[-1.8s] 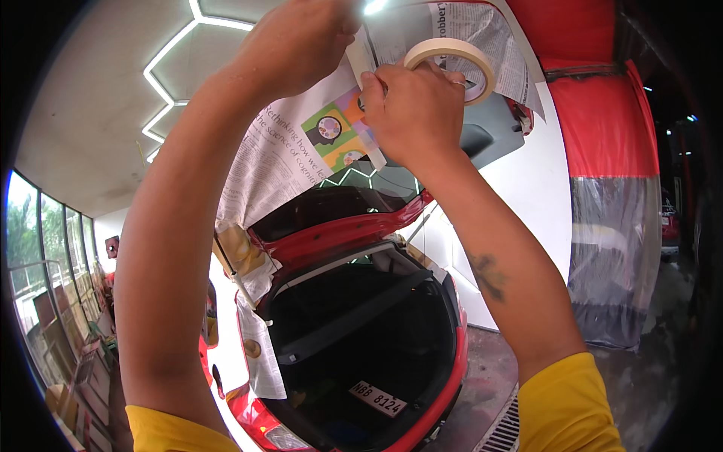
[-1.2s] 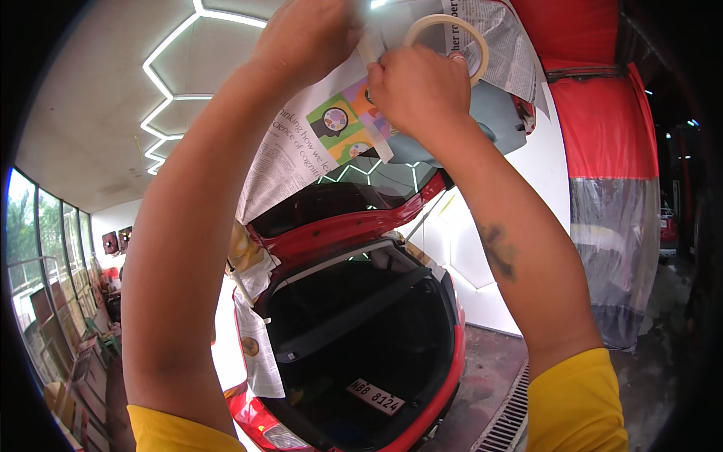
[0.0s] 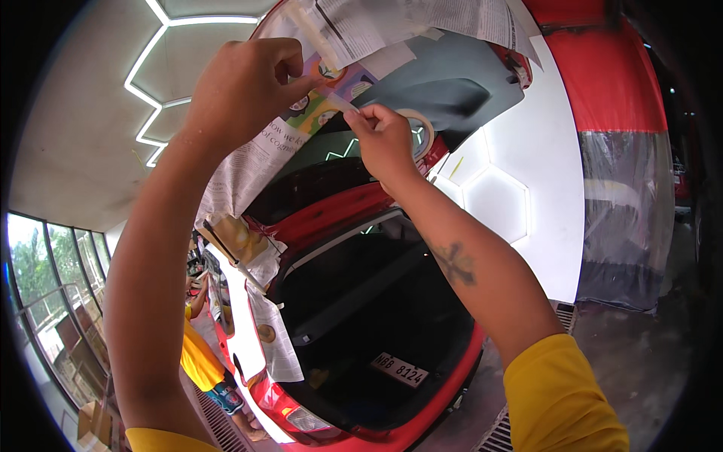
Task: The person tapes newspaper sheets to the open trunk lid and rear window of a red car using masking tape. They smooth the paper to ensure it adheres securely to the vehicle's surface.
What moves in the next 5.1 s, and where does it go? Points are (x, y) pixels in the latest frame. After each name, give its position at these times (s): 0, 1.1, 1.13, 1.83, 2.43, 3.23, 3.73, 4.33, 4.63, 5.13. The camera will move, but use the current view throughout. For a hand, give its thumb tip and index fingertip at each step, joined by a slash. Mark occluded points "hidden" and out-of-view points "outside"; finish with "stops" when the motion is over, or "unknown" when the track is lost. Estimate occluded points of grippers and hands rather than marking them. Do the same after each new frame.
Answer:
roll of beige masking tape: (411, 134) (450, 357) (464, 377) (485, 382) (538, 287) (521, 336) (497, 361) (513, 361) (529, 276) (572, 127)
newspaper sheet with colorful illustration: (282, 127) (292, 96) stops
left hand: (316, 79)/(288, 76) (356, 159)/(357, 125) (364, 180)/(364, 150) (438, 403)/(426, 405) (551, 320)/(551, 293) (529, 352)/(524, 341) (493, 372)/(487, 369) (487, 379)/(482, 381) (526, 309)/(531, 315) (573, 152)/(582, 144)
right hand: (345, 115)/(350, 122) (449, 364)/(443, 337) (455, 380)/(450, 353) (489, 400)/(483, 394) (540, 319)/(532, 304) (532, 351)/(523, 346) (506, 378)/(499, 375) (511, 361)/(502, 353) (524, 281)/(524, 272) (567, 157)/(569, 142)

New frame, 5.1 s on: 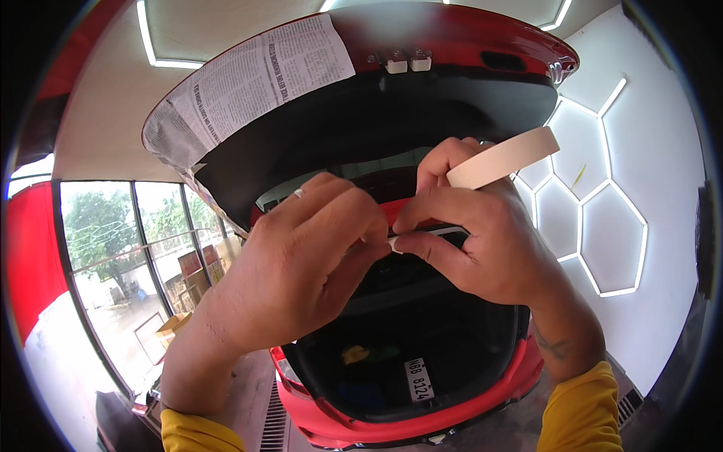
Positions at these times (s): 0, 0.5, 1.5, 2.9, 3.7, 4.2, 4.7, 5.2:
roll of beige masking tape: (503, 158) (513, 113) (511, 12) (427, 22) (445, 3) outside outside outside
left hand: (367, 249)/(368, 239) (372, 208)/(381, 195) (327, 103)/(334, 94) (345, 114)/(333, 66) (344, 112)/(328, 70) (344, 112)/(328, 71) (345, 110)/(334, 66) (400, 274)/(409, 236)
right hand: (409, 247)/(409, 217) (421, 204)/(413, 177) (394, 117)/(390, 86) (343, 32)/(353, 30) (335, 37)/(369, 20) (328, 29)/(344, 12) (346, 36)/outside (383, 16)/outside

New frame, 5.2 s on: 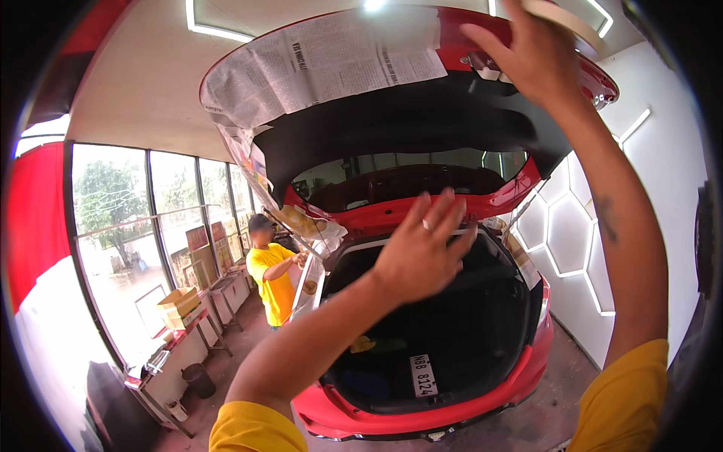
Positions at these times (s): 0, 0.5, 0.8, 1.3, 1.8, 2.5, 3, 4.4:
roll of beige masking tape: (561, 23) (413, 426) outside (339, 443) (268, 381) (259, 342) (279, 307) (325, 240)
left hand: (460, 265)/(474, 230) outside outside (273, 447)/(275, 448) outside (252, 323)/(255, 324) (303, 261)/(307, 262) (320, 233)/(324, 234)
right hand: (489, 27)/(495, 3) outside/(436, 442) outside (331, 438)/(336, 428) (258, 376)/(256, 381) (258, 338)/(258, 342) (273, 308)/(274, 310) (321, 246)/(321, 245)

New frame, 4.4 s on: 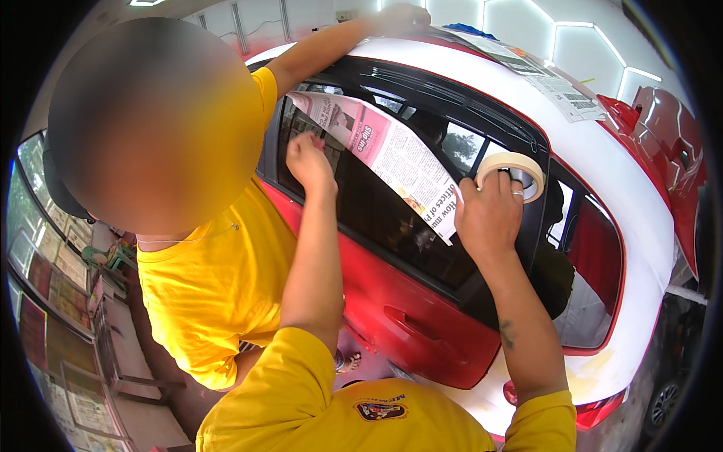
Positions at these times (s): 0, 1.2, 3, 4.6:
roll of beige masking tape: (511, 177) (453, 239) outside hidden
left hand: (312, 133)/(317, 132) (318, 112)/(303, 108) unknown
right hand: (465, 197)/(467, 194) (437, 239)/(436, 221) outside unknown

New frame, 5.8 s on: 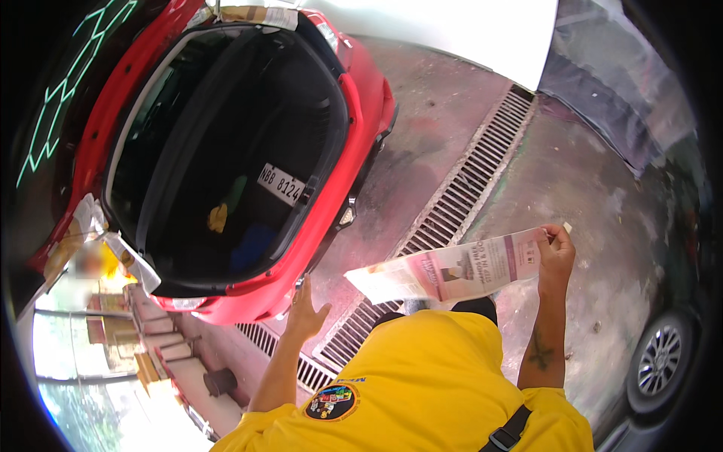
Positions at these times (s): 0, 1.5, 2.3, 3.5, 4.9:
roll of beige masking tape: (564, 231) hidden hidden hidden (613, 142)
newspaper strip with pink advertisement: (446, 272) (425, 310) (421, 308) (412, 309) (466, 249)
left hand: (325, 303)/(305, 275) (310, 268)/(299, 247) (252, 307)/(253, 289) (255, 303)/(252, 291) (386, 273)/(385, 264)
right hand: (539, 233)/(541, 232) (459, 316)/(463, 318) (445, 318)/(448, 319) (433, 317)/(437, 319) (590, 151)/(595, 138)

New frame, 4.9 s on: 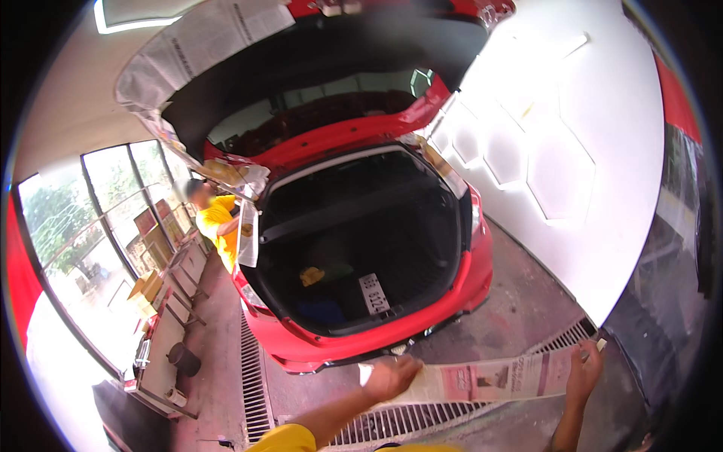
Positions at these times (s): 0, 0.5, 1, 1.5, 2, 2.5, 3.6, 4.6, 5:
roll of beige masking tape: (598, 346) (500, 163) (441, 64) outside outside stops
newspaper strip with pink advertisement: (469, 381) (402, 211) (354, 107) (394, 26) outside outside outside outside outside
left hand: (416, 372)/(419, 366) (377, 187)/(375, 176) (362, 68)/(341, 67) (297, 13)/(293, 3) outside outside outside outside outside/(210, 15)
right hand: (578, 351)/(586, 342) (429, 202)/(444, 181) (385, 92)/(396, 88) outside outside outside outside outside outside

